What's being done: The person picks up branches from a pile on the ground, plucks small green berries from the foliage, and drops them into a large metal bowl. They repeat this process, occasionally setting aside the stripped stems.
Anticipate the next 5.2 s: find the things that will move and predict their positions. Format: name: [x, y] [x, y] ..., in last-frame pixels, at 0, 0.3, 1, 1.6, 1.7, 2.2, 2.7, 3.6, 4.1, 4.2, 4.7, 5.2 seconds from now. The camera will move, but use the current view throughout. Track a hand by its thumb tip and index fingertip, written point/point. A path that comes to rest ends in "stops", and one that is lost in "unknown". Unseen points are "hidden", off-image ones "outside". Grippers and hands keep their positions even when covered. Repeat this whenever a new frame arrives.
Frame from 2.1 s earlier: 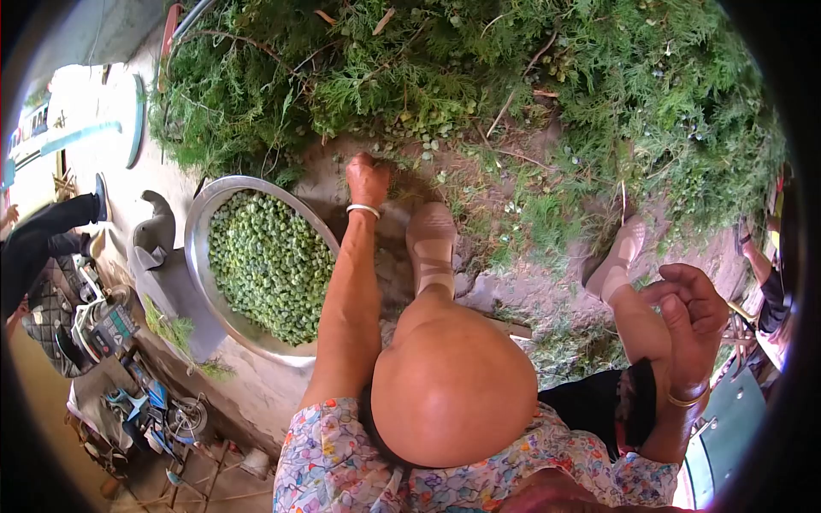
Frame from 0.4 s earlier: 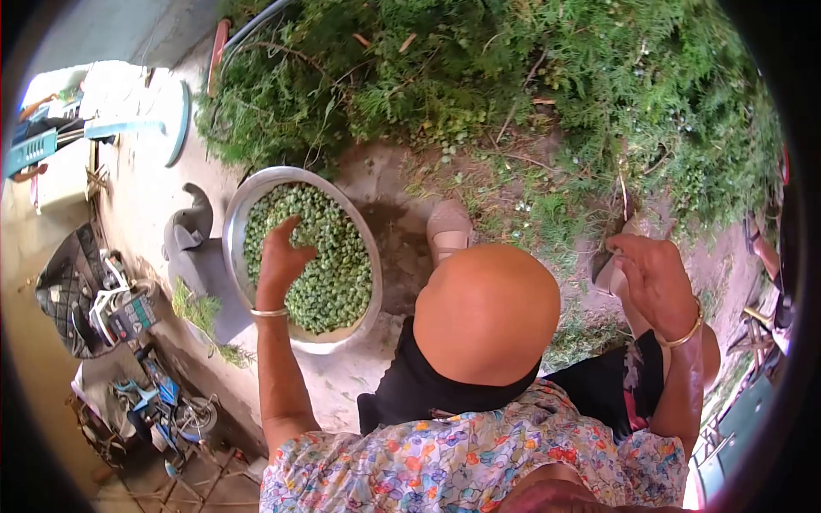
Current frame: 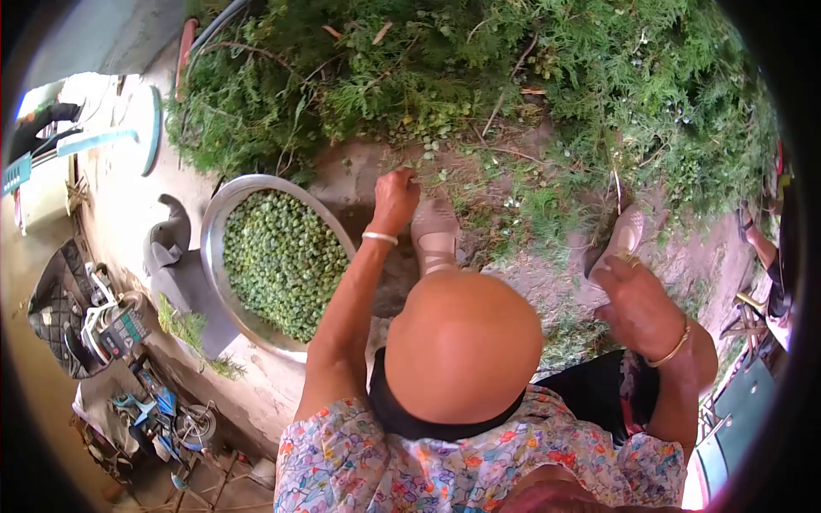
left hand: [417, 186]/[412, 174] [400, 169]/[396, 160] [429, 152]/[419, 127] [429, 170]/[428, 154] [414, 167]/[411, 154] [418, 145]/[418, 142] [433, 160]/[430, 150] [376, 180]/[373, 172] [384, 217]/[382, 207] [430, 202]/[428, 193] [403, 172]/[398, 168] [444, 178]/[446, 174]
right hand: [605, 307]/[604, 278] [603, 307]/[594, 267] [611, 304]/[594, 264] [612, 304]/[594, 264] [612, 306]/[593, 265] [611, 305]/[593, 264] [612, 303]/[595, 262] [624, 309]/[611, 268] [624, 314]/[609, 274] [623, 317]/[608, 274] [620, 316]/[606, 272] [615, 319]/[602, 272]

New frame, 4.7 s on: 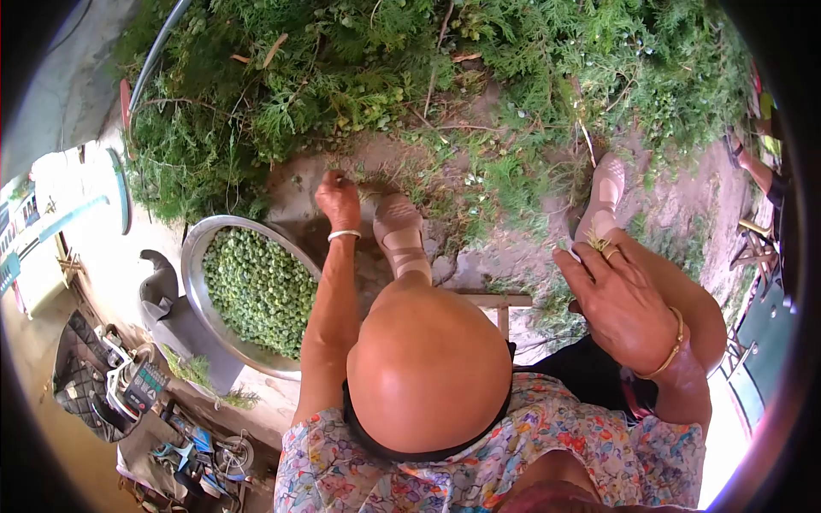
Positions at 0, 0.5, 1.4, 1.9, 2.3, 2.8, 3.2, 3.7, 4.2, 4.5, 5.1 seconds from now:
small green cypress sprig: [599, 244] [594, 245] [613, 258] [612, 259] [613, 257] [622, 241] [687, 229] [748, 255] [747, 234] [761, 241] [710, 239]
handful of green berries and twig bits: hidden hidden hidden hidden hidden [463, 175] [638, 224] [674, 260] [712, 260] [686, 249] [663, 258]
left hand: [350, 176]/[345, 173] [392, 172]/[393, 168] [473, 182]/[476, 180] [479, 197]/[481, 186] [474, 218]/[480, 208] [474, 173]/[474, 164] [668, 216]/[658, 192] [705, 216]/[696, 222] [731, 268]/[712, 251] [715, 212]/[706, 230] [698, 229]/[691, 227]
right hand: [599, 300]/[573, 252] [593, 304]/[568, 254] [604, 318]/[588, 270] [600, 319]/[588, 271] [605, 319]/[588, 267] [608, 298]/[598, 252] [646, 251]/[706, 172] [734, 265]/[722, 248] [742, 238]/[716, 230] [761, 228]/[742, 238] [698, 240]/[706, 224]

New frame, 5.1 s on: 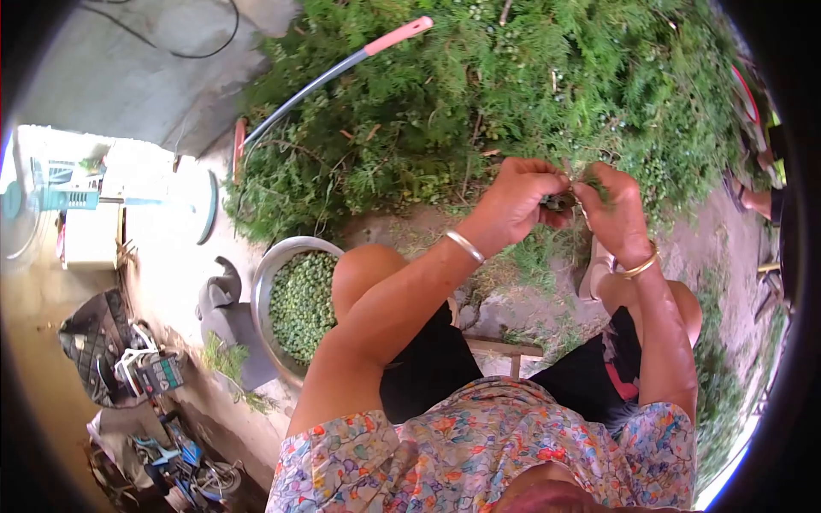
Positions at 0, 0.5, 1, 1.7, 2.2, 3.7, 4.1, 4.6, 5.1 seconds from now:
thin leafy cypress branch: hidden hidden hidden [391, 165] [468, 134] [574, 145] [573, 152] [577, 153] [586, 155]
handful of green berries and twig bits: [554, 201] [301, 166] hidden hidden hidden hidden hidden hidden hidden
left hand: [566, 178]/[567, 182] [289, 142]/[302, 143] [309, 304]/[302, 287] [397, 182]/[380, 166] [463, 150]/[463, 149] [579, 172]/[574, 149] [582, 167]/[573, 161] [581, 186]/[583, 197] [555, 155]/[564, 157]
right hand: [579, 189]/[583, 180] [584, 240]/[562, 229] [571, 250]/[560, 232] [556, 261]/[547, 236] [545, 185]/[539, 166] [584, 135]/[589, 156] [578, 150]/[589, 165] [587, 141]/[594, 154] [598, 136]/[596, 140]

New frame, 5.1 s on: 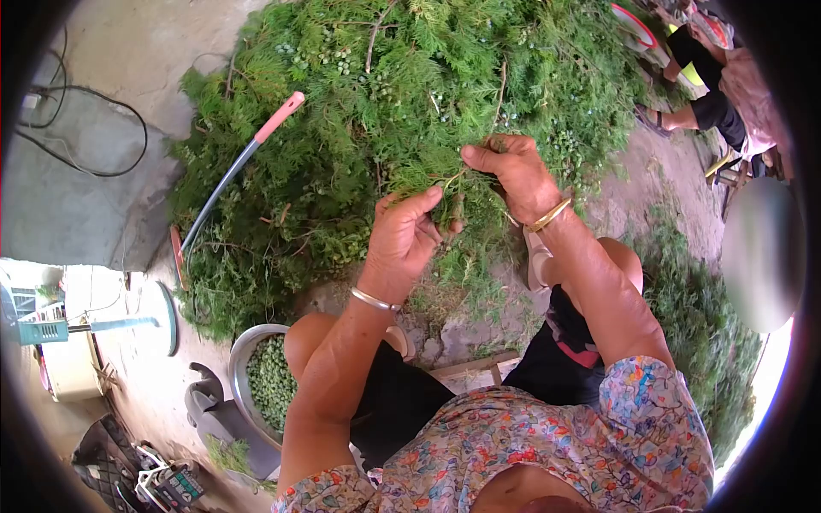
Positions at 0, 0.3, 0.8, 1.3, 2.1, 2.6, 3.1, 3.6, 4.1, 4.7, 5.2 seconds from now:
long cypress branch with brown stem: [246, 251] [246, 251] [246, 251] [246, 251] [246, 251] [262, 249] [263, 194] [420, 152] [485, 109] [469, 143] [480, 149]
thin leafy cypress branch: [459, 174] [462, 179] [479, 154] [487, 242] hidden hidden hidden hidden hidden hidden hidden
small handful of green berries: [447, 223] [442, 220] [433, 216] [234, 259] hidden hidden hidden hidden hidden hidden hidden
left hand: [428, 188]/[439, 185] [452, 195]/[450, 192] [424, 180]/[433, 195] [216, 242]/[229, 245] [243, 281]/[244, 279] [256, 240]/[257, 243] [270, 190]/[273, 198] [407, 119]/[399, 120] [399, 176]/[387, 170] [400, 162]/[368, 155] [405, 157]/[385, 152]
right hand: [465, 151]/[466, 155] [463, 160]/[471, 167] [486, 135]/[486, 140] [510, 254]/[501, 230] [485, 257]/[472, 234] [470, 258]/[452, 233] [404, 241]/[403, 204] [419, 194]/[418, 194] [484, 107]/[476, 103] [442, 148]/[436, 149] [450, 156]/[444, 163]

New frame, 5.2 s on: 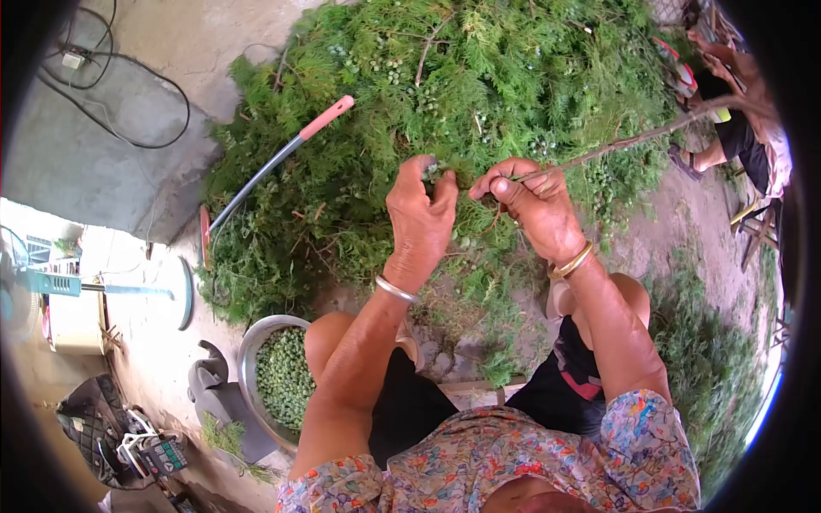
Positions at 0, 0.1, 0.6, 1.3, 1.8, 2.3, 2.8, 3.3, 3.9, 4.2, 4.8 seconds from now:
long cypress branch with brown stem: [521, 178] [525, 180] [561, 162] [527, 175] [560, 162] [532, 168] [525, 170] [524, 173] [535, 167] [520, 172] [512, 176]
handful of green berries: [432, 173] [426, 175] [389, 199] [379, 203] [372, 206] [441, 228] hidden hidden [427, 234] [433, 240] [422, 233]
left hand: [448, 176]/[430, 168] [438, 169]/[424, 162] [369, 167]/[396, 179] [441, 200]/[435, 199] [355, 168]/[382, 180] [447, 199]/[451, 203] [467, 208]/[456, 201] [471, 218]/[463, 211] [436, 199]/[444, 209] [447, 209]/[447, 214] [461, 217]/[453, 206]
right hand: [493, 182]/[485, 187] [497, 184]/[489, 188] [556, 151]/[547, 157] [523, 166]/[514, 171] [554, 149]/[542, 154] [516, 167]/[510, 172] [509, 172]/[499, 172] [509, 173]/[499, 172] [524, 157]/[515, 160] [505, 174]/[497, 172] [494, 179]/[488, 178]

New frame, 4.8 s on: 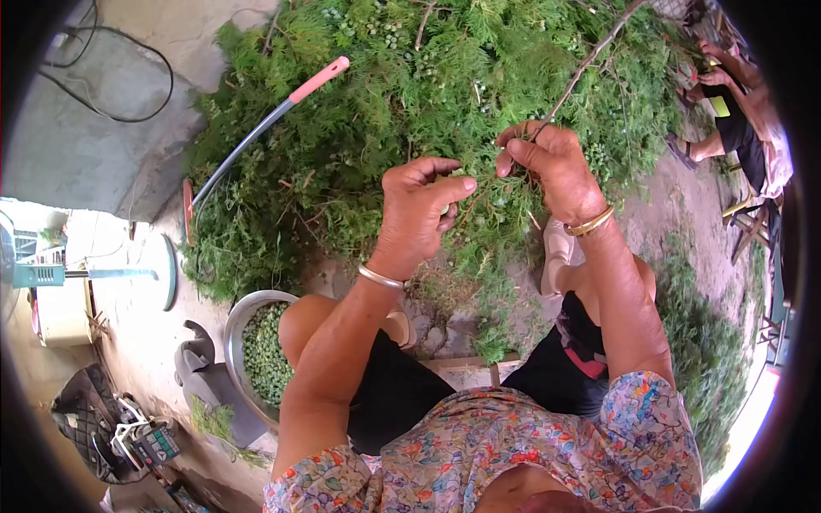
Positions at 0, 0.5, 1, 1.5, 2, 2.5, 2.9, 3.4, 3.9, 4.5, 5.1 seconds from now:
long cypress branch with brown stem: [529, 141] [562, 140] [538, 145] [561, 131] [553, 126] [552, 130] [551, 124] [540, 122] [533, 124] [517, 139] [534, 134]
left hand: [473, 182]/[463, 171] [422, 165]/[433, 158] [472, 190]/[481, 176] [428, 164]/[436, 159] [220, 294]/[221, 284] [221, 328]/[224, 326] [447, 213]/[443, 220] [458, 165]/[458, 177] [475, 187]/[475, 177] [466, 168]/[452, 176] [469, 188]/[473, 205]
right hand: [510, 143]/[502, 143] [554, 124]/[540, 130] [522, 139]/[513, 147] [553, 111]/[539, 116] [549, 109]/[534, 119] [546, 115]/[529, 121] [540, 112]/[521, 115] [533, 106]/[519, 108] [528, 112]/[513, 109] [507, 130]/[494, 128] [522, 122]/[510, 126]

